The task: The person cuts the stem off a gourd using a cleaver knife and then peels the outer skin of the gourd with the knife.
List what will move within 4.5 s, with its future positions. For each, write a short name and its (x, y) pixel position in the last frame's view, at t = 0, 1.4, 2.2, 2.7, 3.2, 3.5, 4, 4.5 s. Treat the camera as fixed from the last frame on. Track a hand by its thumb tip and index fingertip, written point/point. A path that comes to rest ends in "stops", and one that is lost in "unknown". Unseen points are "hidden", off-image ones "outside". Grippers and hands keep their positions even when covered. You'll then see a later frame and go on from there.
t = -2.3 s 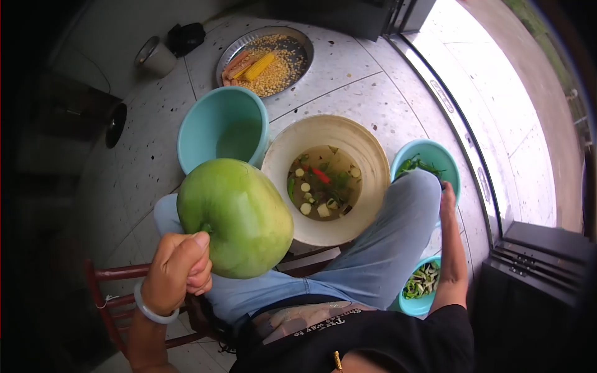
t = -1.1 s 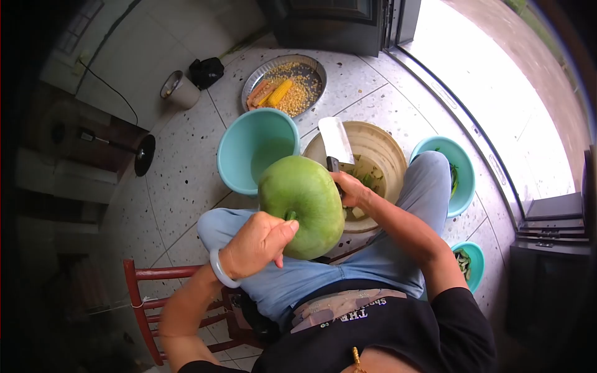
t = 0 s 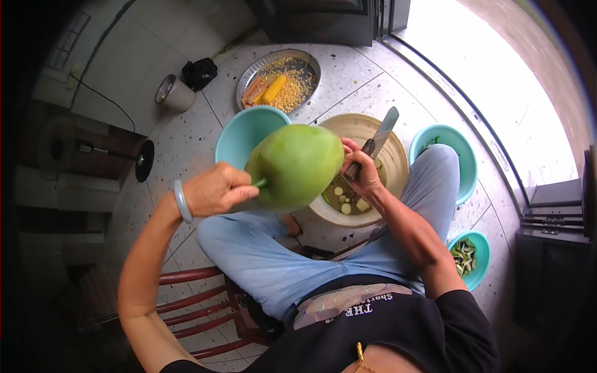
large green gourd: (294, 168) (303, 213) (304, 215) (301, 218) (301, 217) (301, 217) (302, 217) hidden
steel cleaver with dark handle: (380, 136) (362, 136) (356, 158) (341, 200) (336, 205) (337, 197) (333, 187) (334, 174)
left hand: (255, 194)/(234, 199) (263, 246)/(275, 246) (273, 238)/(254, 207) (275, 242)/(260, 209) (276, 243)/(260, 208) (276, 244)/(258, 209) (276, 244)/(258, 213) unknown
right hand: (348, 156)/(337, 140) (348, 177)/(334, 159) (363, 193)/(377, 186) (364, 237)/(370, 222) (359, 243)/(365, 224) (356, 239)/(364, 222) (352, 218)/(361, 207) (342, 189)/(355, 205)

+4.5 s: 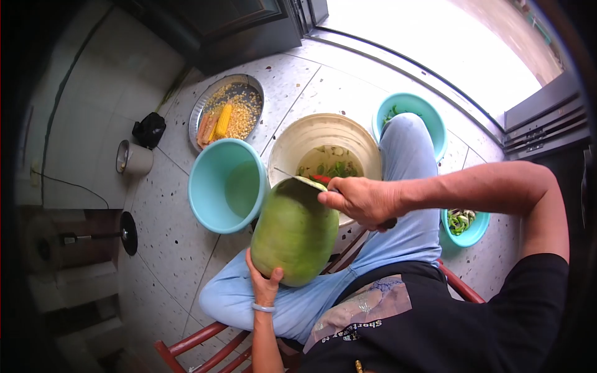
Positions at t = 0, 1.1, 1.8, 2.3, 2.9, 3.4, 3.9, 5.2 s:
steel cleaver with dark handle: (308, 184) (315, 182) (307, 161) (296, 224) (335, 158) (300, 202) (309, 180) (302, 221)
right hand: (321, 195)/(340, 205) (329, 193)/(334, 192) (342, 191)/(334, 165) (336, 223)/(318, 204) (358, 172)/(351, 158) (337, 198)/(324, 181) (347, 182)/(337, 174) (338, 203)/(317, 193)

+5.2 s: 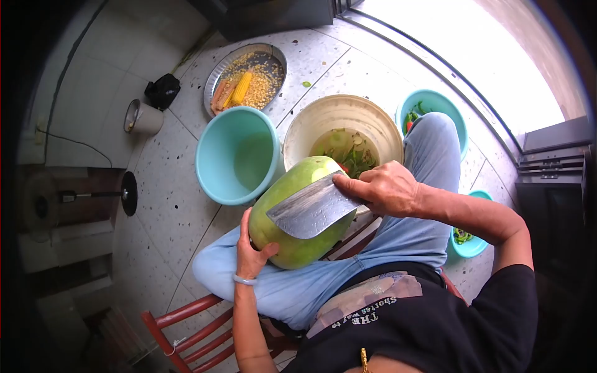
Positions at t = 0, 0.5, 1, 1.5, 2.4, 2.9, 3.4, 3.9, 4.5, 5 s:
steel cleaver with dark handle: (317, 206) (321, 194) (324, 183) (322, 189) (335, 151) (332, 184) (335, 155) (324, 172) (319, 162) (321, 160)
right hand: (358, 193)/(338, 178) (356, 181)/(341, 167) (361, 184)/(346, 168) (363, 184)/(346, 169) (374, 161)/(360, 151) (370, 190)/(354, 169) (362, 173)/(357, 161) (357, 177)/(356, 169) (357, 172)/(348, 169) (352, 170)/(334, 162)

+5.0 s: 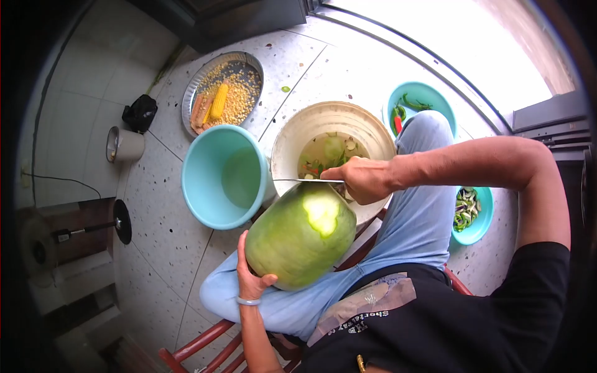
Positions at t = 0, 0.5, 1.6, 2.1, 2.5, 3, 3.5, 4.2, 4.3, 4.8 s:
steel cleaver with dark handle: (312, 181) (341, 191) (297, 203) (294, 194) (301, 192) (311, 178) (325, 225) (330, 231) (331, 229) (337, 237)
left hand: (278, 279)/(245, 231) (278, 279)/(244, 232) (278, 279)/(246, 231) (277, 279)/(245, 231) (276, 279)/(245, 231) (277, 278)/(243, 228) (253, 258)/(242, 222) (229, 234)/(236, 230) (229, 233)/(242, 229) (239, 233)/(250, 228)
right hand: (347, 188)/(326, 181) (350, 201)/(335, 188) (337, 193)/(315, 183) (337, 189)/(310, 184) (339, 190)/(308, 176) (351, 178)/(326, 169) (360, 214)/(338, 202) (363, 222)/(341, 204) (363, 221)/(342, 204) (368, 228)/(346, 211)

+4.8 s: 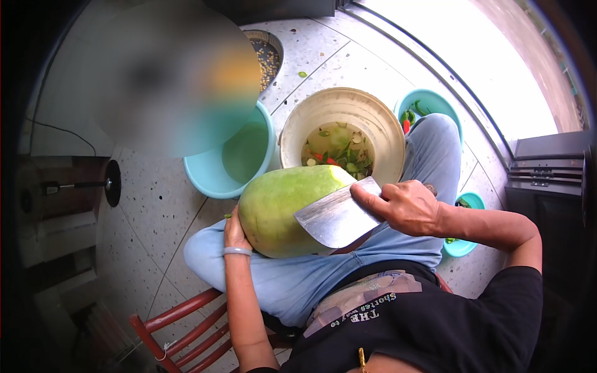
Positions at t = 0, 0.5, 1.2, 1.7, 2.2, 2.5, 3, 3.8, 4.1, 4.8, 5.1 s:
steel cleaver with dark handle: (343, 213) (340, 201) (346, 196) (349, 209) (325, 181) (348, 199) (331, 184) (343, 187) (336, 175) (349, 188) (347, 184)
right hand: (376, 208)/(357, 187) (376, 197)/(354, 174) (378, 192)/(367, 172) (382, 204)/(368, 182) (361, 183)/(357, 172) (383, 195)/(377, 182) (372, 189)/(367, 178) (382, 195)/(376, 184) (378, 187)/(373, 181) (385, 200)/(376, 187) (383, 205)/(377, 193)

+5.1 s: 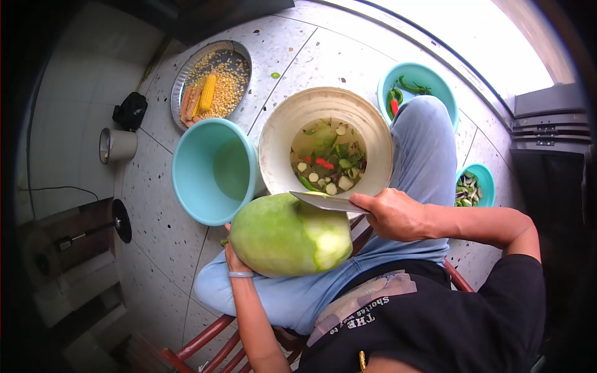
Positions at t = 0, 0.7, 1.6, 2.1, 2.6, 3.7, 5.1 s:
steel cleaver with dark handle: (330, 202) (321, 178) (335, 244) (297, 234) (334, 232) (339, 228) (343, 217)
right hand: (371, 217)/(363, 206) (357, 195)/(344, 187) (362, 223)/(334, 215) (335, 213)/(309, 201) (362, 212)/(342, 196) (362, 206)/(346, 196) (369, 203)/(349, 193)

